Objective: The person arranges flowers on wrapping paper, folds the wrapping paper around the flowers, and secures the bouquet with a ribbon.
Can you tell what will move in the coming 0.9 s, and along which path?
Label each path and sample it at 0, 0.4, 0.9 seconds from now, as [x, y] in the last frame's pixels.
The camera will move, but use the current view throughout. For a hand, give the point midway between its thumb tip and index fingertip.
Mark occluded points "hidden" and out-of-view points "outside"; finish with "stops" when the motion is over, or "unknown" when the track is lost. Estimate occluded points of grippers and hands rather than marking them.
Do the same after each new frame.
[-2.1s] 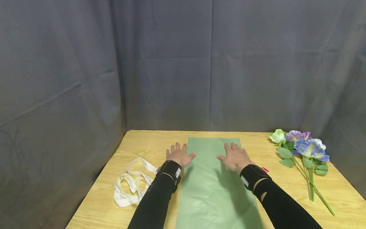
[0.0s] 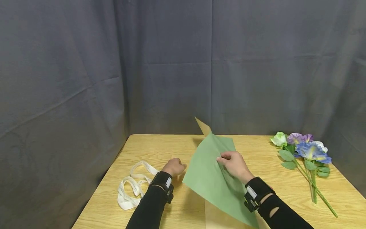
green and tan wrapping paper: [216, 178] [222, 172] [228, 170]
left hand: [185, 163] [197, 167] [193, 171]
right hand: [217, 155] [227, 149] unknown

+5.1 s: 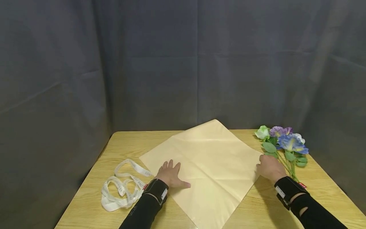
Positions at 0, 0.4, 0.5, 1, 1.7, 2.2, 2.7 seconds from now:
pale green rose: [271, 147] [271, 147] [271, 147] [270, 144] [224, 116] [208, 129] hidden
right hand: [256, 163] [284, 165] [286, 166] [282, 163] [233, 142] [216, 155] unknown

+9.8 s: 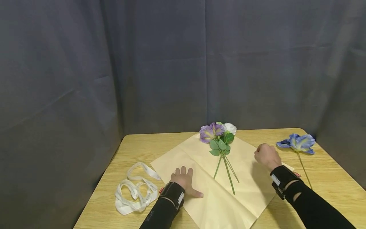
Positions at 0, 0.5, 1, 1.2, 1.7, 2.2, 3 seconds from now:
blue flower: [298, 145] [298, 145] [298, 145] [298, 145] [304, 147] [302, 149] [273, 124]

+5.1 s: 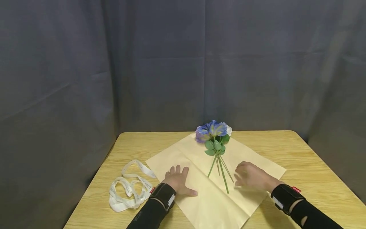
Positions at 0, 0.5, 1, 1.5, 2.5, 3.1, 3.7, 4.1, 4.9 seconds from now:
left hand: [193, 177] [192, 185] [192, 181] [182, 181] [182, 171] [183, 172] [183, 172] [184, 171] [197, 183]
right hand: [232, 174] [235, 187] [235, 185] [242, 185] [242, 173] [243, 174] [243, 173] [244, 174] [217, 188]

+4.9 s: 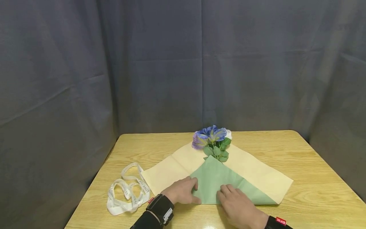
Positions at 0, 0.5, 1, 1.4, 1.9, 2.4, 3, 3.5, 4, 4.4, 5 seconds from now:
left hand: [198, 192] [198, 192] [198, 192] [199, 192] [198, 192] [199, 192] [228, 210] [212, 205] [182, 202] [176, 200] [166, 197]
right hand: [219, 197] [208, 206] [225, 206] [243, 206] [250, 207] stops

